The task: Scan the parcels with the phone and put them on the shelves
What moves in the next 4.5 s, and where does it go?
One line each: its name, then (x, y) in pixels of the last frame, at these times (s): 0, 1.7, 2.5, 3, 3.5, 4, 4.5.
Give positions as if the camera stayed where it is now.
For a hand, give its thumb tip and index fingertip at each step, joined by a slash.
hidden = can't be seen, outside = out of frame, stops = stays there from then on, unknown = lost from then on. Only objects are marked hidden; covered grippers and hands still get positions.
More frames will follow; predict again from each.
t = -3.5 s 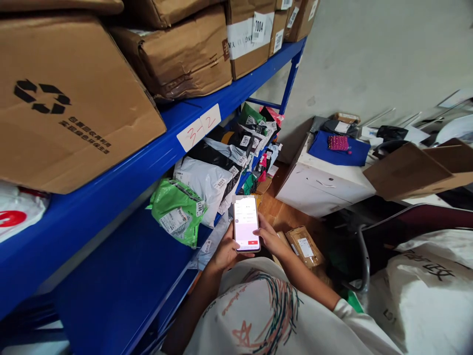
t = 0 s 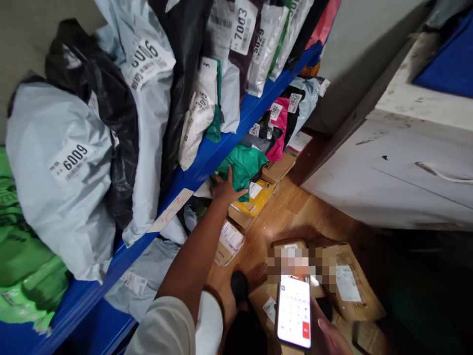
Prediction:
smartphone: (294, 301) (224, 201) (216, 204) (210, 211) (210, 211) (214, 213) (220, 214)
teal green mailer bag: (244, 166) (193, 215) stops
dark gray mailer bag: hidden (190, 227) (182, 234) stops
right hand: (321, 315)/(302, 294) (225, 195)/(218, 195) (214, 198)/(211, 200) (205, 207)/(206, 202) (206, 208)/(207, 202) (219, 220)/(211, 202) (224, 229)/(221, 201)

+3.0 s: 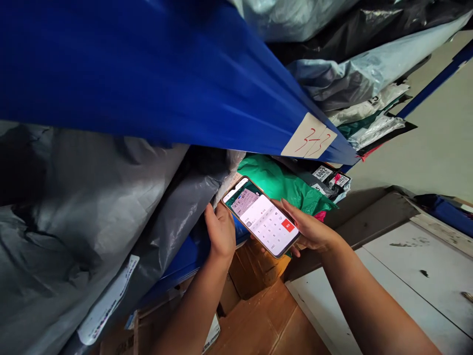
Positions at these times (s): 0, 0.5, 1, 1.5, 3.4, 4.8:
smartphone: (260, 216) (260, 218) (256, 227) (264, 236) outside (275, 236)
white mailer bag: (231, 172) (230, 171) (230, 171) (232, 173) (300, 194) (267, 176)
dark gray mailer bag: (166, 232) (166, 231) (166, 229) (169, 227) (147, 250) (147, 250)
left hand: (203, 197)/(232, 178) (203, 196)/(233, 180) (208, 193)/(234, 180) (204, 193)/(231, 178) (270, 206)/(265, 205) unknown
right hand: (275, 200)/(252, 204) (274, 202)/(251, 205) (272, 241)/(253, 210) (271, 268)/(266, 218) outside/(330, 312) (289, 233)/(268, 209)

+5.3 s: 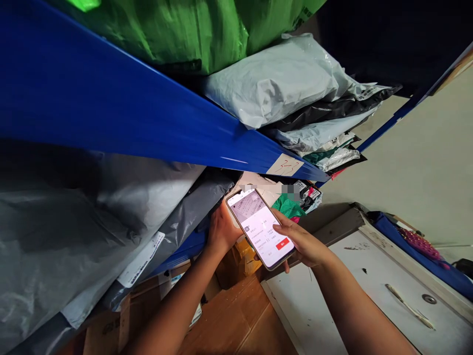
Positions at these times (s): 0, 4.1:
smartphone: (261, 228) (254, 241)
black mailer bag: (222, 187) (249, 199)
right hand: (270, 230)/(257, 209) (263, 283)/(253, 223)

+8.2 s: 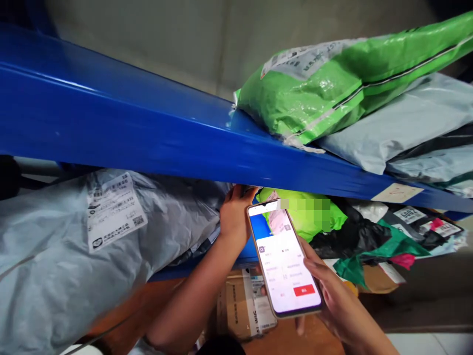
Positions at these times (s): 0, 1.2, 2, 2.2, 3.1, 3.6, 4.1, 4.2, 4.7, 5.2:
smartphone: (284, 258) (281, 256) (283, 257) (285, 258) hidden hidden hidden (332, 323) outside outside
dark gray mailer bag: (222, 222) (235, 200) (236, 200) (238, 199) (259, 194) (258, 194) (259, 194) (256, 194) (255, 194) (259, 209)
light gray mailer bag: (203, 207) (202, 199) (203, 198) (204, 197) (222, 191) (208, 189) (223, 187) (240, 190) (256, 195) (246, 210)
left hand: (258, 203)/(260, 184) (260, 204)/(260, 188) (258, 203)/(260, 188) (257, 203)/(259, 188) (252, 209)/(262, 198) (252, 209)/(260, 198) (253, 210)/(261, 198) (255, 209)/(262, 198) (260, 211)/(263, 199) (267, 220)/(261, 205)
right hand: (297, 258)/(285, 232) (281, 297)/(281, 232) (285, 299)/(284, 232) (288, 308)/(286, 234) unknown

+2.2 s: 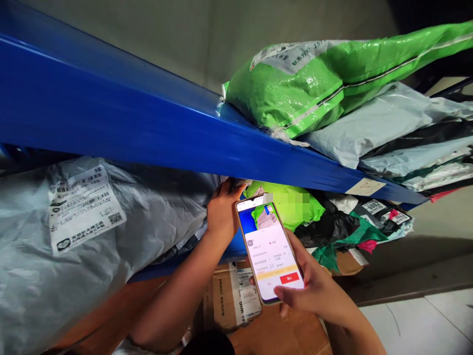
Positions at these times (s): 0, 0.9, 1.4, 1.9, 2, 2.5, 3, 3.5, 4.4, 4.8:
smartphone: (270, 248) hidden hidden hidden (310, 304) (336, 328) outside outside outside (288, 342)
dark gray mailer bag: (225, 193) (247, 188) (247, 189) (246, 188) (242, 188) (240, 189) (244, 203) (235, 207) (261, 209) (261, 209)
light gray mailer bag: (190, 191) (208, 185) (195, 183) (210, 181) (227, 184) (242, 188) (234, 204) (234, 204) (213, 199) (191, 193)
left hand: (244, 198)/(247, 183) (239, 204)/(249, 192) (239, 203)/(247, 193) (240, 204)/(248, 193) (242, 204)/(249, 192) (247, 205)/(250, 193) (253, 214)/(248, 200) (256, 214)/(259, 204) (253, 203)/(251, 177) (228, 192)/(228, 174)

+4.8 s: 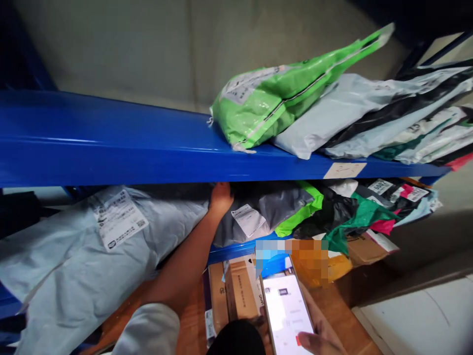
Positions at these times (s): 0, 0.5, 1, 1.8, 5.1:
smartphone: (287, 308) (249, 254) (249, 254) (253, 258) hidden
light gray mailer bag: (200, 200) (192, 199) (192, 198) (190, 194) (198, 201)
right hand: (301, 332)/(284, 274) (249, 254)/(245, 231) (250, 257)/(247, 231) (263, 300)/(256, 237) unknown

